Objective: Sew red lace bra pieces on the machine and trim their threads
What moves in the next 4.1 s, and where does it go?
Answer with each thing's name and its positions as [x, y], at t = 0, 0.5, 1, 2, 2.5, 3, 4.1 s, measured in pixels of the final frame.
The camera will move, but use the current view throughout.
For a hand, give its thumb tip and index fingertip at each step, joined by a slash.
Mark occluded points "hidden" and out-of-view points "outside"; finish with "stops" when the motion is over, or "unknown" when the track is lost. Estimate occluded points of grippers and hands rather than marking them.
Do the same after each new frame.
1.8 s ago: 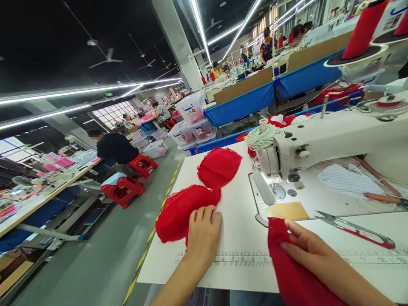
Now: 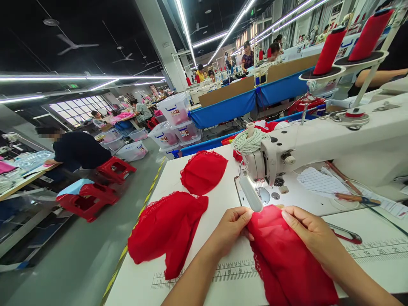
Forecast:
red lace bra piece: [287, 258] [269, 258] [270, 258] [278, 267] [279, 261] [255, 229] [239, 215]
left hand: [258, 214]/[254, 225] [262, 217]/[249, 214] [254, 216]/[250, 209] [276, 223]/[274, 232] [270, 223]/[264, 225] [236, 201]/[238, 196] [226, 199]/[232, 194]
right hand: [281, 212]/[280, 221] [268, 260]/[262, 266] [272, 252]/[261, 252] [271, 219]/[265, 224] [301, 219]/[297, 216] [283, 240]/[281, 247] [267, 219]/[250, 216]

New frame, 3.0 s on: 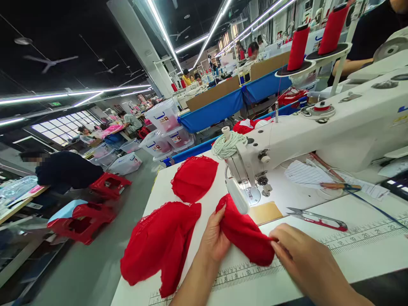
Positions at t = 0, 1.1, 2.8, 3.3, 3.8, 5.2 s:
red lace bra piece: [246, 232] [228, 220] [260, 263] [255, 259] [258, 266] [255, 263]
red-handled thread snips: [317, 219] [317, 219] [317, 219] [317, 219] [317, 219] [270, 233]
left hand: [226, 206]/[227, 200] [217, 204]/[221, 199] [264, 244]/[262, 236] [247, 218]/[241, 225] [257, 224]/[259, 228] [254, 223]/[255, 223]
right hand: [273, 241]/[273, 247] [253, 223]/[238, 221] unknown

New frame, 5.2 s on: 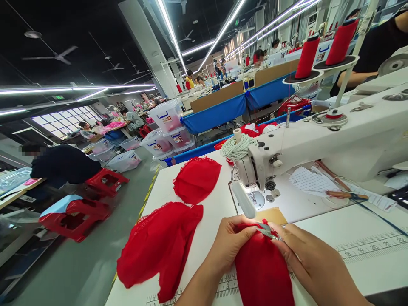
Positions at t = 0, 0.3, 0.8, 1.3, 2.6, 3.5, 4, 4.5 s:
red lace bra piece: [263, 269] [262, 266] [260, 265] [261, 265] [261, 264] hidden hidden [299, 255]
red-handled thread snips: [278, 238] [284, 231] [278, 231] [283, 238] [277, 231] [344, 223] [352, 224] [352, 224]
left hand: [261, 227]/[262, 228] [260, 226]/[258, 230] [259, 225]/[256, 229] [256, 222]/[250, 231] [256, 224]/[256, 229] unknown
right hand: [280, 242]/[268, 225] [281, 233]/[270, 222] [271, 228]/[265, 230] [281, 241]/[271, 229] [277, 234]/[269, 225] [340, 225]/[329, 210] unknown

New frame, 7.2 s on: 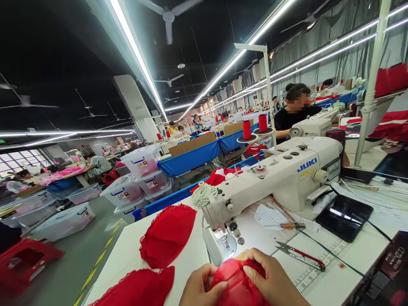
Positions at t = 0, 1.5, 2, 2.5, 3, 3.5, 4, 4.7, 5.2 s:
red lace bra piece: [237, 284] outside outside outside outside outside outside outside outside
red-handled thread snips: [301, 256] [298, 260] [271, 270] [237, 283] [249, 269] [251, 267] [248, 267] [239, 277] [236, 276]
left hand: [230, 281]/[218, 284] [227, 264]/[226, 275] [227, 263]/[227, 275] [227, 265]/[225, 279] [228, 270]/[227, 280] [227, 270]/[225, 276] [231, 273]/[228, 278] [230, 273]/[231, 282] [231, 272]/[232, 282]
right hand: [244, 263]/[248, 272] [296, 261]/[290, 255] unknown

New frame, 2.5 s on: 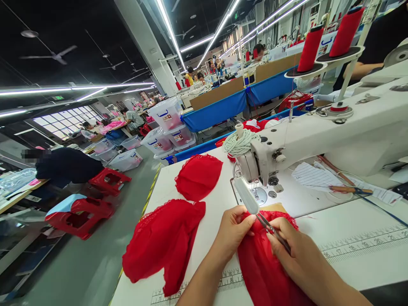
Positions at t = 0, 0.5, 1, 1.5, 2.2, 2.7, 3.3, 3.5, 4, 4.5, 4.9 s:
red lace bra piece: [268, 259] [275, 261] [275, 260] [277, 262] [274, 260] [273, 259] [273, 259] [272, 259] [274, 261] [277, 266] [279, 264]
red-handled thread snips: [273, 231] [284, 220] [288, 219] [284, 219] [273, 225] [269, 224] [268, 224] [269, 224] [272, 227] [286, 231] [287, 232]
left hand: [262, 215]/[257, 223] [262, 218]/[259, 225] [264, 219]/[257, 221] [266, 222]/[259, 222] [266, 222]/[264, 228] [269, 222]/[266, 229] [269, 223]/[265, 230] [267, 220]/[263, 228] [269, 227]/[268, 233] [256, 225]/[261, 226] [256, 224]/[261, 232]
right hand: [270, 232]/[269, 237] [272, 218]/[272, 223] [282, 220]/[277, 213] [274, 217]/[273, 221] [272, 221]/[284, 241] [271, 222]/[283, 244] [271, 223]/[278, 242] [273, 223]/[280, 243] [270, 226]/[273, 238] [275, 226]/[275, 234] [286, 237]/[276, 223]

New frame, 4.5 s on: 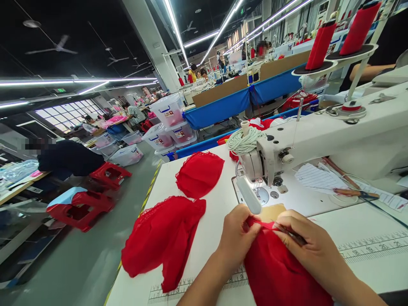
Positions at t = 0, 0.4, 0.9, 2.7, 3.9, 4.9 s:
red lace bra piece: [278, 268] [280, 265] [277, 264] [272, 256] [277, 258] [271, 262]
red-handled thread snips: [290, 234] [291, 235] [283, 243] hidden [290, 221] [284, 234]
left hand: [257, 225]/[262, 227] [257, 225]/[263, 233] [255, 223]/[262, 236] [254, 224]/[263, 236] [268, 220]/[255, 218] [266, 220]/[267, 231]
right hand: [277, 227]/[277, 235] [288, 239]/[278, 224] [281, 239]/[298, 265] unknown

